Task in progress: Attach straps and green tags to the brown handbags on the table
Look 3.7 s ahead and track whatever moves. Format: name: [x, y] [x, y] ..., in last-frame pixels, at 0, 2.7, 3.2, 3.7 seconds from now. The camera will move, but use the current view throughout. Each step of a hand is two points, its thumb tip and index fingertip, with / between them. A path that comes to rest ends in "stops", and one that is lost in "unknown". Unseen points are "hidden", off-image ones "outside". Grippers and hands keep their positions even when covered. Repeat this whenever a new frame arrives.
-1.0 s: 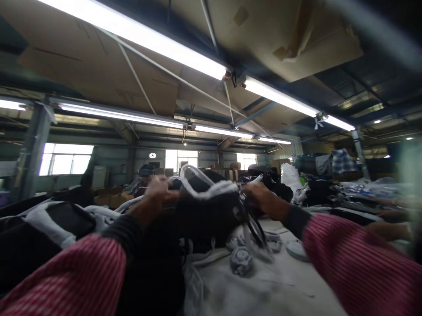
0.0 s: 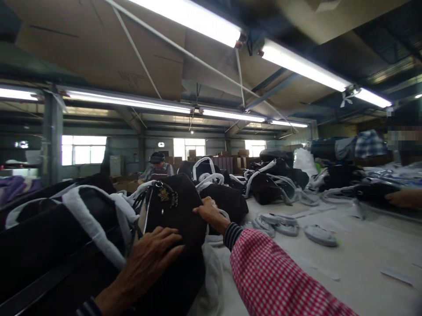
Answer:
brown handbag with leopard charm: [171, 241] outside hidden hidden
right hand: [191, 211]/[195, 209] [239, 222]/[236, 221] [220, 237]/[219, 237] [245, 231]/[240, 227]

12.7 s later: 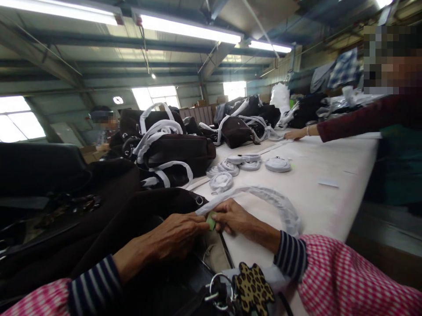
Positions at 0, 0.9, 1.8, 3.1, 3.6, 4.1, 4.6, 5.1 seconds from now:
brown handbag with leopard charm: [168, 272] [164, 268] [162, 250] [171, 240] [176, 232] [181, 226] [173, 246] [174, 263]
coiled white-wrapped strap: [278, 164] [278, 164] [278, 164] [278, 164] [276, 160] [279, 164] [251, 199] [236, 223]
left hand: [196, 238]/[211, 239] [199, 233]/[201, 240] [195, 236]/[200, 240] [203, 229]/[207, 234] unknown
right hand: [211, 217]/[207, 223] [200, 225]/[201, 224] [210, 256]/[212, 249] [227, 174]/[222, 173] [265, 164]/[263, 162] [274, 169]/[270, 165] [259, 199]/[250, 201] [216, 200]/[217, 194]

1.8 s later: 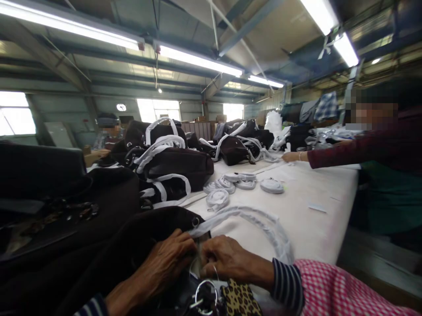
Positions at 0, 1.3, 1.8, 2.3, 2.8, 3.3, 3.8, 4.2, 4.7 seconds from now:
brown handbag with leopard charm: [155, 268] [164, 257] [170, 249] [175, 242] [166, 265] [164, 285] [127, 299] [166, 290] [165, 291]
coiled white-wrapped strap: [272, 186] [272, 186] [270, 182] [273, 185] [248, 218] [234, 241] [215, 229] [236, 232] [244, 232]
left hand: [190, 255]/[194, 260] [197, 248]/[202, 253] unknown
right hand: [204, 277]/[207, 269] [225, 191]/[220, 190] [260, 184]/[258, 182] [269, 190]/[264, 186] [254, 219]/[246, 220] [216, 216]/[216, 211] [147, 288]/[138, 288] [200, 223]/[205, 222] [220, 218]/[222, 220]

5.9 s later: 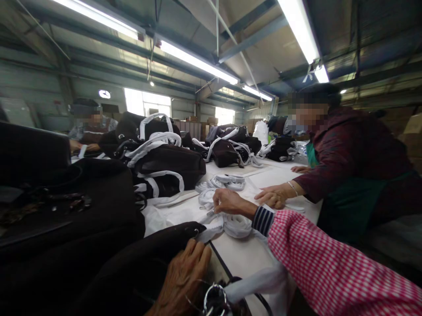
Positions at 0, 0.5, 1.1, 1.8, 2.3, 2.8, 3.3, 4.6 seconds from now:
brown handbag with leopard charm: [162, 274] [160, 275] [155, 286] [155, 286] [154, 292] [151, 298] [152, 298] [156, 290]
coiled white-wrapped strap: [237, 225] [243, 236] [241, 244] [242, 242] [238, 240] [236, 240] [237, 238] [238, 236]
left hand: [196, 260]/[206, 266] [200, 258]/[211, 258] [202, 255]/[203, 263] [202, 252]/[202, 261] [202, 251]/[200, 261] [202, 252]/[202, 261] [203, 252]/[200, 261] [200, 244]/[196, 261]
right hand: [218, 210]/[217, 209] [214, 217]/[215, 218] [217, 233]/[222, 234] [236, 232]/[239, 238] [238, 250]/[242, 256] [235, 255]/[239, 263] [234, 257]/[235, 264] [228, 264]/[226, 270]

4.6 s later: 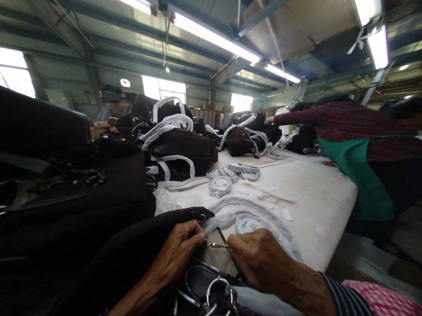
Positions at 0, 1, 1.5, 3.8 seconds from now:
coiled white-wrapped strap: [249, 227] [248, 225] [249, 224] [239, 248]
right hand: [236, 254]/[234, 260] [235, 254]/[229, 250] [237, 254]/[230, 251] [211, 219]/[215, 224]

